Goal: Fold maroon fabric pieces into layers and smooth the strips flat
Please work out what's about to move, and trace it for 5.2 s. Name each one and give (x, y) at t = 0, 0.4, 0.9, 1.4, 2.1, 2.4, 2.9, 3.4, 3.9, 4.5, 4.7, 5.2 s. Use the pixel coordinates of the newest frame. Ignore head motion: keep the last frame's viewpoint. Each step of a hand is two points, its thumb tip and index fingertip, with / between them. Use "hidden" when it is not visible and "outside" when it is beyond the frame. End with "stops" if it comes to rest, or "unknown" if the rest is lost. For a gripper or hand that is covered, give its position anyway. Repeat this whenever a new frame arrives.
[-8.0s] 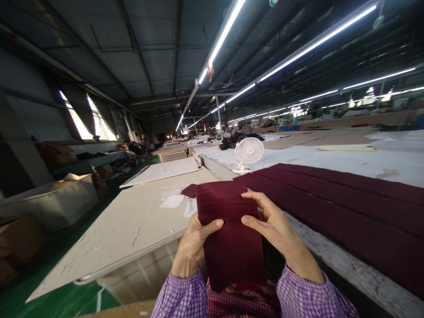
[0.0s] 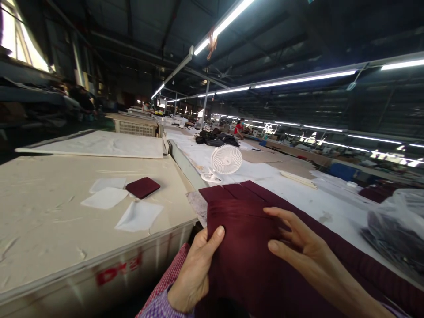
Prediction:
fanned stack of maroon fabric pieces: (244, 252) (234, 245) (235, 241) (237, 242) (235, 242) (234, 242) (234, 242) (234, 241) (235, 243) (233, 244) (233, 245) (231, 241)
left hand: (224, 226)/(229, 223) (217, 222)/(222, 217) (224, 227)/(227, 219) (227, 229)/(229, 221) (222, 227)/(227, 220) (224, 229)/(227, 222) (223, 229)/(226, 221) (226, 231)/(227, 223) (224, 230)/(228, 223) (221, 229)/(226, 220) (221, 231)/(226, 224) (211, 221)/(219, 211)
right hand: (265, 237)/(260, 211) (253, 236)/(248, 220) (244, 228)/(239, 224) (248, 228)/(253, 233) (247, 224)/(245, 208) (247, 221)/(249, 227) (246, 222)/(244, 208) (242, 225)/(239, 221) (243, 223)/(248, 230) (245, 222)/(244, 206) (245, 224)/(243, 209) (240, 229)/(235, 228)

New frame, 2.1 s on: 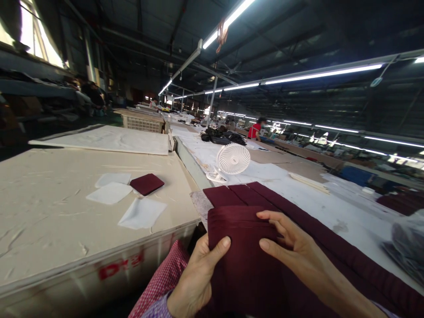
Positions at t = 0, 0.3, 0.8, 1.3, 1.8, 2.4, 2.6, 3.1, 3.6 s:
left hand: (230, 238)/(235, 228) (231, 239)/(234, 231) (231, 239)/(234, 229) (234, 242)/(235, 232) (232, 240)/(236, 232) (229, 240)/(234, 229) (229, 242)/(234, 233) (218, 229)/(226, 218) (202, 219)/(215, 213)
right hand: (259, 236)/(256, 216) (259, 232)/(261, 239) (257, 234)/(254, 216) (253, 236)/(249, 230) (254, 234)/(259, 241) (256, 233)/(254, 213) (256, 236)/(253, 216) (251, 242)/(245, 240) (246, 243)/(247, 249)

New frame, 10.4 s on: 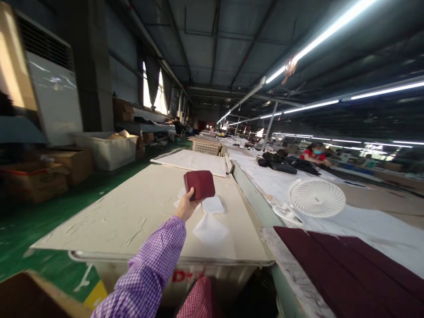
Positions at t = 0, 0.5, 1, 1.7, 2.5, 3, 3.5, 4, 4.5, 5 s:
small stack of maroon fabric squares: (200, 185) (206, 231) (244, 258) (254, 301) (246, 309) (219, 305) outside outside outside outside
left hand: (194, 187)/(198, 187) (194, 235)/(204, 223) (232, 276)/(245, 250) (235, 288)/(238, 256) (237, 301)/(234, 260) (229, 306)/(221, 255) unknown

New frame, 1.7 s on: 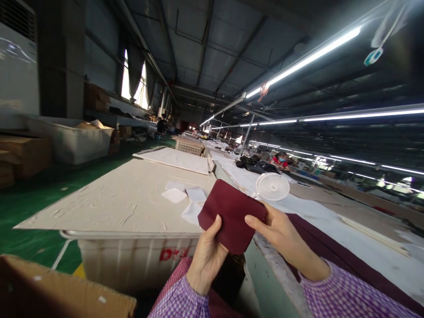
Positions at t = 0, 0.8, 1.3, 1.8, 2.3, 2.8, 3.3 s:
small stack of maroon fabric squares: (232, 216) (228, 222) (215, 219) (218, 222) (231, 250) (241, 255) (237, 229)
left hand: (222, 216)/(223, 206) (224, 218)/(221, 207) (220, 221)/(213, 206) unknown
right hand: (244, 216)/(239, 202) (240, 218)/(236, 214) (238, 217)/(232, 216) (239, 222)/(234, 216) (250, 243)/(241, 236) (250, 242)/(242, 235) (243, 215)/(235, 206)

